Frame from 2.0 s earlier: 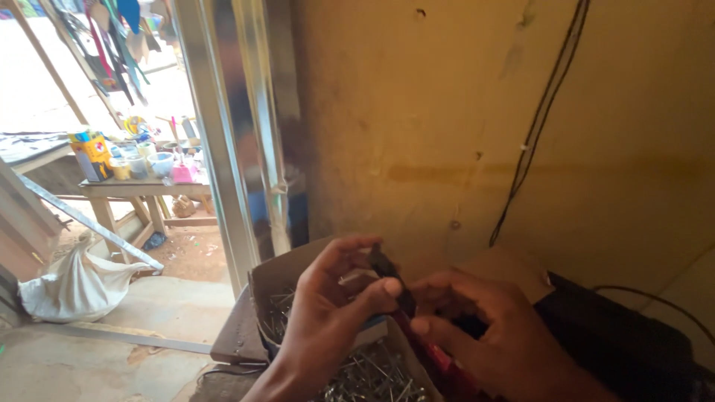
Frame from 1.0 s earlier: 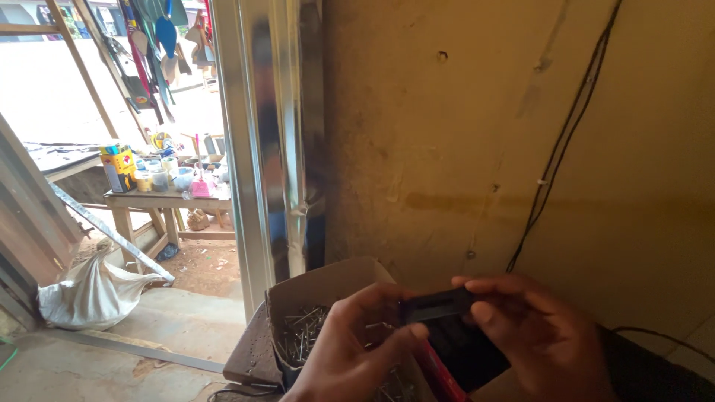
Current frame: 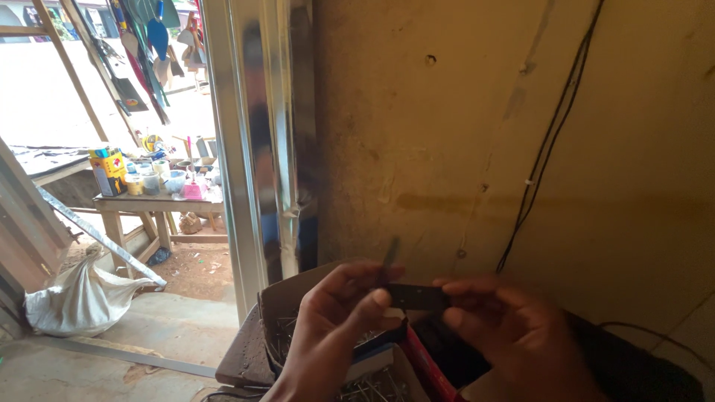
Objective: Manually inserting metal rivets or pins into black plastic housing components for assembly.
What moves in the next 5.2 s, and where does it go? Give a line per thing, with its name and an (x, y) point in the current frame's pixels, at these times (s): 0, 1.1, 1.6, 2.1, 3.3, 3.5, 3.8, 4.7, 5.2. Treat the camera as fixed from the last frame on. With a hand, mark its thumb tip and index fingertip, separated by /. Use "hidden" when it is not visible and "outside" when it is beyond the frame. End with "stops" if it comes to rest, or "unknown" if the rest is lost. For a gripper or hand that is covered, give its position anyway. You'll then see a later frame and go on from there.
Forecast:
black metal hinged hasp: (408, 296) (402, 304) (412, 284) (415, 293) (420, 283) (424, 286) (426, 288) (425, 325) (483, 263)
left hand: (382, 295)/(388, 273) (394, 320)/(404, 290) (387, 299)/(395, 277) (398, 312)/(403, 287) (392, 301)/(398, 283) (387, 299)/(388, 274) (390, 302)/(381, 255) (417, 343)/(412, 304) (416, 338)/(417, 297)
right hand: (459, 315)/(451, 293) (438, 341)/(436, 302) (456, 322)/(453, 295) (450, 328)/(446, 300) (466, 313)/(466, 290) (488, 293)/(485, 269) (492, 289)/(488, 261) (445, 353)/(435, 313) (495, 291)/(489, 267)

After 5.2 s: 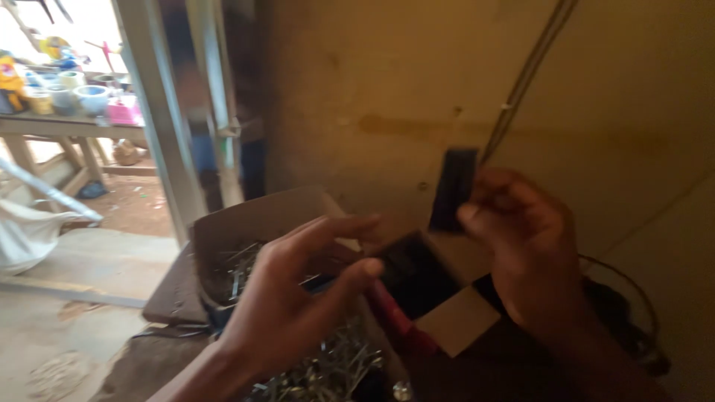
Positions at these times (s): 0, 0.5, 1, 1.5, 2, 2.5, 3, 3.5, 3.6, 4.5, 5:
black metal hinged hasp: (454, 190) (446, 218) (443, 254) (441, 258) (429, 237) (445, 216) (435, 248) (423, 250) (421, 251) hidden hidden
left hand: (373, 268)/(377, 225) (387, 300)/(390, 273) (399, 334)/(393, 311) (400, 333)/(392, 313) (401, 334)/(390, 314) (402, 334)/(393, 313) (401, 333)/(392, 315) (401, 334)/(394, 313) (400, 334)/(393, 314) (392, 328)/(390, 308) (387, 387)/(391, 380)
right hand: (463, 220)/(460, 194) (459, 228)/(460, 191) (446, 263)/(440, 242) (438, 269)/(434, 247) (440, 258)/(435, 228) (455, 228)/(448, 208) (450, 245)/(432, 243) (444, 264)/(435, 256) (442, 269)/(433, 258) (435, 265)/(426, 251) (417, 287)/(408, 267)

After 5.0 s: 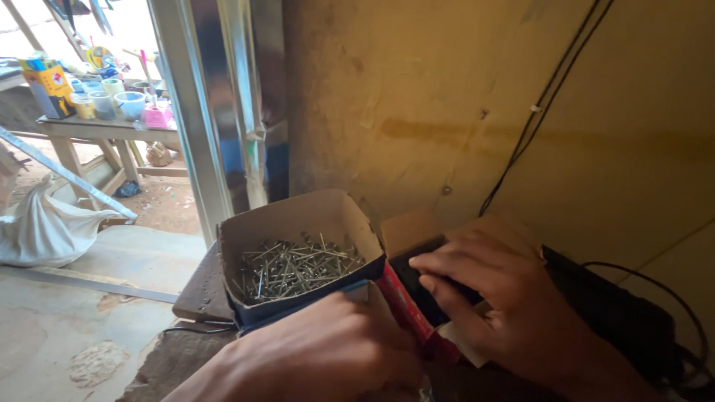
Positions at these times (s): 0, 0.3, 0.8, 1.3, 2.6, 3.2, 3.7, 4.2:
black metal hinged hasp: hidden hidden (403, 359) (410, 302) (434, 256) (431, 262) (431, 261) (490, 206)
left hand: (397, 387)/(401, 379) (390, 396)/(393, 401) (380, 349)/(386, 346) (383, 259)/(393, 259) (413, 293)/(424, 262) (413, 294)/(411, 263) (404, 279)/(406, 268) (403, 289)/(408, 267)
right hand: (431, 284)/(422, 264) (431, 279)/(425, 258) (436, 280)/(431, 261) (448, 289)/(431, 269) (446, 274)/(445, 217) (443, 281)/(430, 214) (453, 266)/(435, 218) (499, 207)/(497, 184)

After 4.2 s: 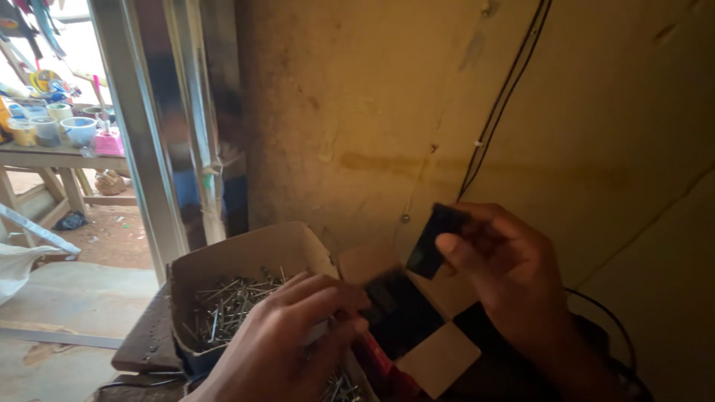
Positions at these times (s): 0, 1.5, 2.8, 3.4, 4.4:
black metal hinged hasp: (436, 240) (417, 272) (420, 287) stops
left hand: (358, 326)/(363, 303) (362, 359)/(363, 325) stops
right hand: (443, 242)/(442, 220) (416, 274)/(411, 259) (423, 303)/(440, 282) (422, 307)/(429, 284) (425, 295)/(448, 282)

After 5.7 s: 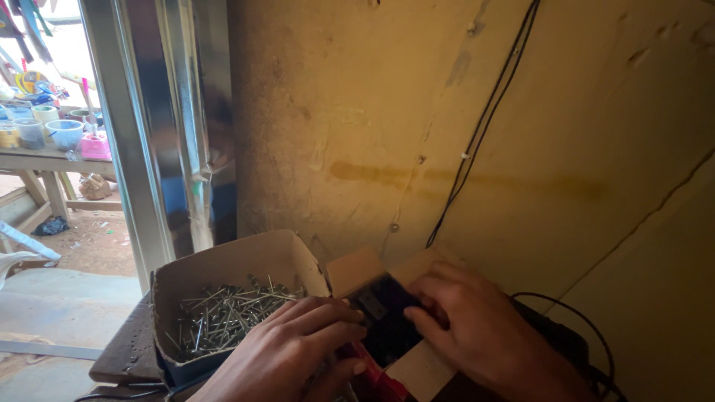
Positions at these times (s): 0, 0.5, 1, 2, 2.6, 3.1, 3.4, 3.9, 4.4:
black metal hinged hasp: (409, 301) (406, 300) (395, 281) (398, 284) (410, 297) (394, 301) (393, 309) (423, 256) (393, 285)
left hand: (357, 368)/(357, 333) (357, 370)/(360, 335) (358, 369)/(360, 336) (358, 369)/(359, 334) (360, 371)/(360, 337) (343, 339)/(339, 284) (341, 333)/(332, 313) (354, 333)/(333, 260) (354, 341)/(357, 268)
right hand: (411, 316)/(411, 292) (409, 316)/(411, 297) (405, 297)/(414, 282) (403, 300)/(415, 286) (408, 311)/(419, 292) (402, 319)/(395, 291) (400, 334)/(390, 302) (433, 260)/(437, 224) (404, 293)/(393, 263)

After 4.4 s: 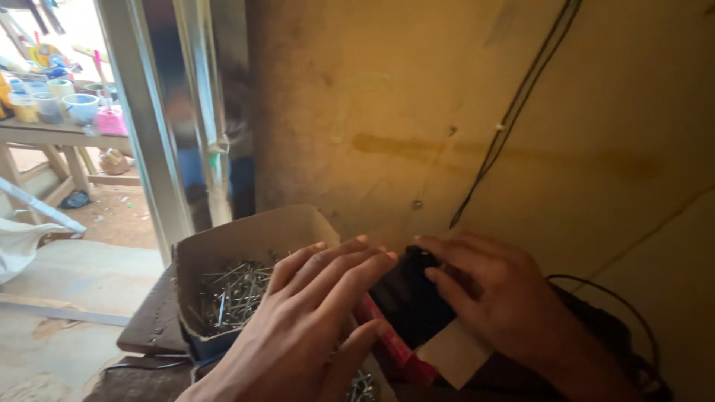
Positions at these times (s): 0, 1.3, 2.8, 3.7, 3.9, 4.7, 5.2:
black metal hinged hasp: (420, 268) (399, 284) (336, 290) (380, 285) (363, 271) (360, 254) (365, 252)
black metal hasp piece: hidden hidden hidden hidden hidden (438, 244) (467, 267)
left hand: (383, 326)/(386, 250) (372, 315)/(372, 248) (360, 285)/(366, 261) (362, 287)/(369, 271) (349, 272)/(349, 264) (336, 266)/(347, 261) (351, 283)/(356, 264)
right hand: (431, 277)/(421, 245) (422, 299)/(430, 251) (399, 316)/(394, 290) (409, 307)/(405, 276) (404, 322)/(394, 288) (430, 264)/(424, 229) (485, 225)/(464, 242)

